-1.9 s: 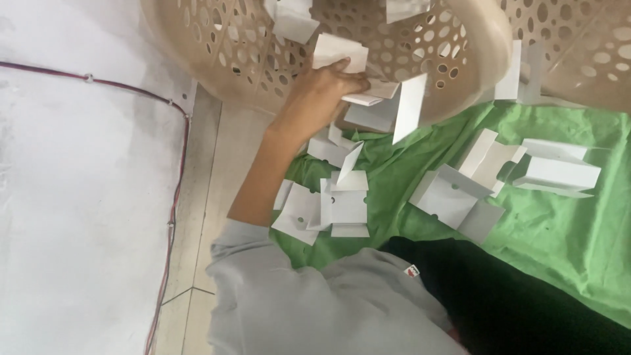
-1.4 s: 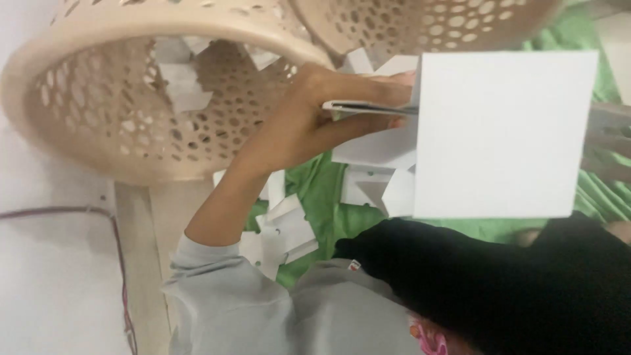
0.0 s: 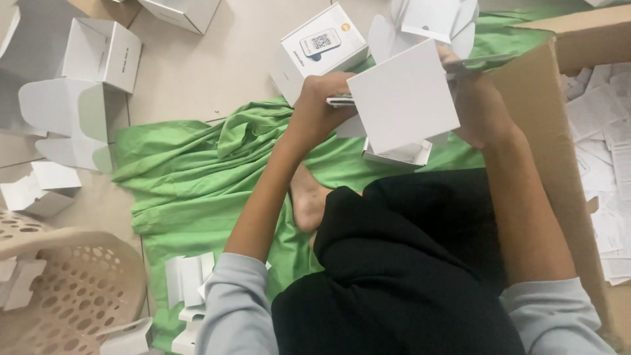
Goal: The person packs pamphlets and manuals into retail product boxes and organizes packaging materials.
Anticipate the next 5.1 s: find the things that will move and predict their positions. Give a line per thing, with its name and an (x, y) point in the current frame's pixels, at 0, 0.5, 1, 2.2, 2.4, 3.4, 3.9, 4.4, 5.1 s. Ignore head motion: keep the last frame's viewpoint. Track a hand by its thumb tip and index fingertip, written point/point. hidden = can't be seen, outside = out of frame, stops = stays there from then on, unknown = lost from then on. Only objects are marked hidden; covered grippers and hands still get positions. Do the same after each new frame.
stack of white cardboard inserts: (404, 99) (492, 121) (602, 157) (544, 143) (540, 149) (570, 123) (571, 122) (593, 112) (536, 125)
folded white cardboard insert: (432, 15) (432, 15) (434, 20) outside (620, 79) (601, 102) (625, 93) outside hidden
white cardboard insert with cable icons: hidden hidden hidden hidden hidden (503, 201) (458, 224) (486, 190) (566, 65)
left hand: (363, 107)/(368, 88) (402, 64)/(426, 68) (421, 50)/(415, 34) (592, 91)/(623, 48) (585, 100)/(604, 33) (507, 123)/(507, 106) (440, 229)/(453, 214) (450, 173)/(458, 164) (509, 119)/(480, 116)
right hand: (447, 76)/(422, 56) (501, 136)/(482, 128) (603, 184)/(584, 169) (563, 135)/(545, 119) (559, 142)/(545, 125) (576, 136)/(554, 119) (582, 129)/(563, 115) (593, 120)/(597, 105) (590, 120)/(537, 88)

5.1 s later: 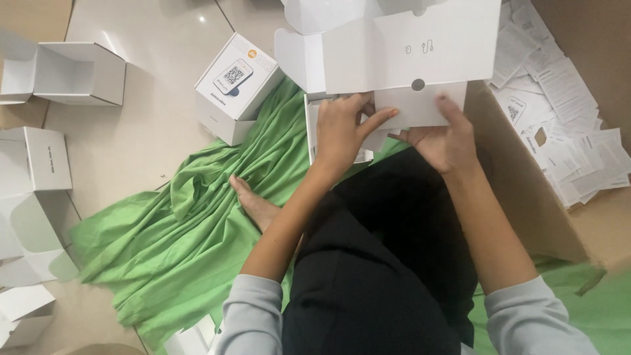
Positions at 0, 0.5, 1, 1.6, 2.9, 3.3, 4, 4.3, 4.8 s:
stack of white cardboard inserts: (424, 110) (610, 32) hidden hidden hidden hidden hidden hidden hidden
white cardboard insert with cable icons: (419, 54) outside hidden hidden hidden hidden hidden hidden hidden
small white cardboard insert: (257, 313) (257, 313) (257, 313) (257, 313) (207, 288) (277, 164) hidden hidden hidden
left hand: (399, 113)/(377, 115) (486, 116)/(502, 77) (302, 133)/(282, 105) (243, 311)/(223, 305) (223, 268)/(216, 253) (256, 124)/(241, 111) (359, 31)/(353, 14) (321, 58)/(313, 47) (304, 131)/(290, 105)
right hand: (460, 97)/(415, 73) outside/(629, 33) (521, 79)/(512, 66) (259, 179)/(250, 174) (253, 208)/(242, 192) (290, 153)/(279, 118) outside (446, 65)/(457, 43) (346, 124)/(354, 95)

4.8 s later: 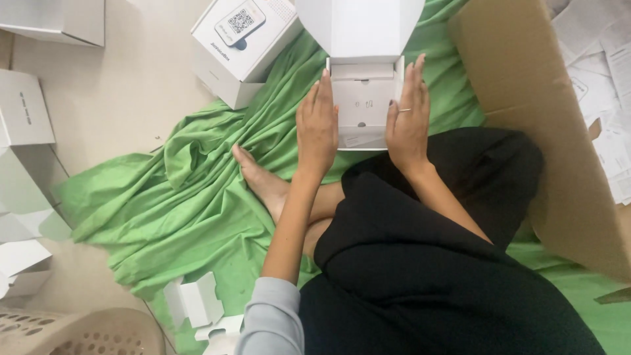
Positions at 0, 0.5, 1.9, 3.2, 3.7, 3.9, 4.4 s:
white product box with inner packing: (365, 104) (365, 98) (366, 97) (360, 91) (359, 92) (359, 90) (365, 95)
white cardboard divider with finger hole: (364, 104) (364, 100) (365, 95) (363, 89) (360, 94) (360, 89) (366, 91)
left hand: (336, 108)/(324, 74) (333, 101)/(319, 70) (332, 91)/(324, 69) (330, 81)/(323, 87) (329, 89)/(314, 78) (330, 83)/(306, 64) (334, 85)/(314, 63)
right hand: (388, 103)/(406, 68) (395, 99)/(407, 76) (389, 95)/(404, 68) (394, 84)/(404, 58) (390, 86)/(399, 58) (388, 87)/(394, 59) (395, 86)/(407, 60)

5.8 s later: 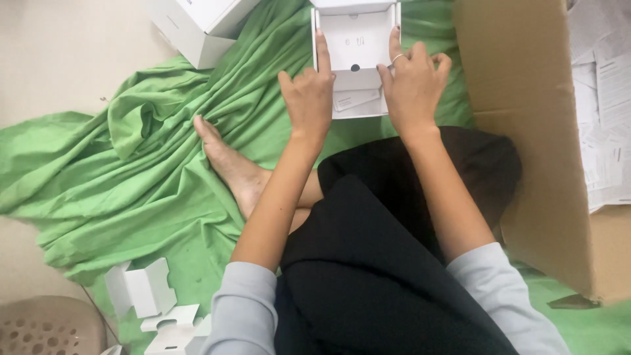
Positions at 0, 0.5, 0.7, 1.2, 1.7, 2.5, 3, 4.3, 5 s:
white product box with inner packing: (357, 59) (363, 69) (369, 67) (361, 65) (368, 47) (377, 34) (386, 38) (369, 53) (383, 59)
white cardboard divider with finger hole: (355, 42) (364, 55) (364, 55) (364, 55) (364, 55) hidden hidden hidden hidden
left hand: (330, 74)/(316, 31) (324, 98)/(317, 53) (328, 90)/(310, 50) (326, 51)/(324, 40) (321, 64)/(326, 64) (328, 59)/(328, 46) (326, 56)/(333, 39) (324, 63)/(324, 58) (321, 73)/(320, 49)

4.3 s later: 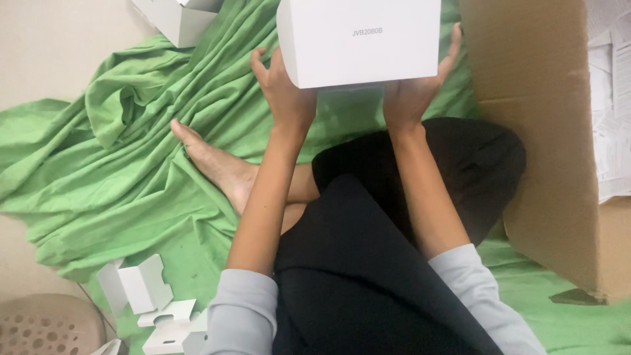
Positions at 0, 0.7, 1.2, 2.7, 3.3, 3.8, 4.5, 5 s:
white product box with inner packing: (360, 44) (373, 51) (369, 40) outside stops
left hand: (308, 60)/(308, 54) (304, 71)/(302, 45) (362, 89)/(356, 35) outside (257, 44)/(253, 23) (166, 69)/(156, 57) (7, 180)/outside outside
right hand: (402, 44)/(401, 35) (412, 54)/(400, 50) (419, 48)/(427, 13) outside (293, 62)/(280, 46) (245, 89)/(234, 72) (47, 178)/(40, 165) (64, 155)/(60, 132)

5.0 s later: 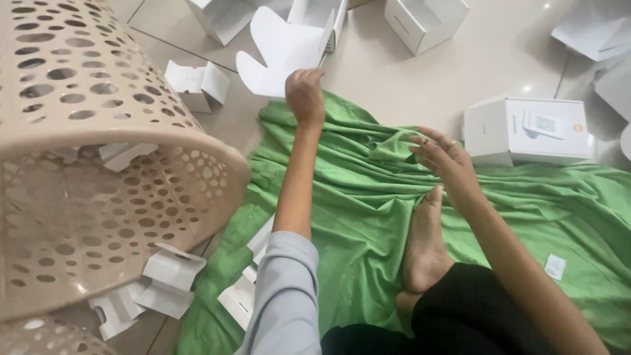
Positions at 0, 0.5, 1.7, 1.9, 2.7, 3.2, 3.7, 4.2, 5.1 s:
empty white product box: (317, 22) (575, 144) (593, 260) (585, 262) stops
left hand: (318, 75)/(322, 72) outside/(619, 6) (569, 247)/(577, 219) outside outside outside outside outside outside
right hand: (428, 146)/(419, 133) (521, 166)/outside (613, 292)/outside outside outside outside outside outside outside

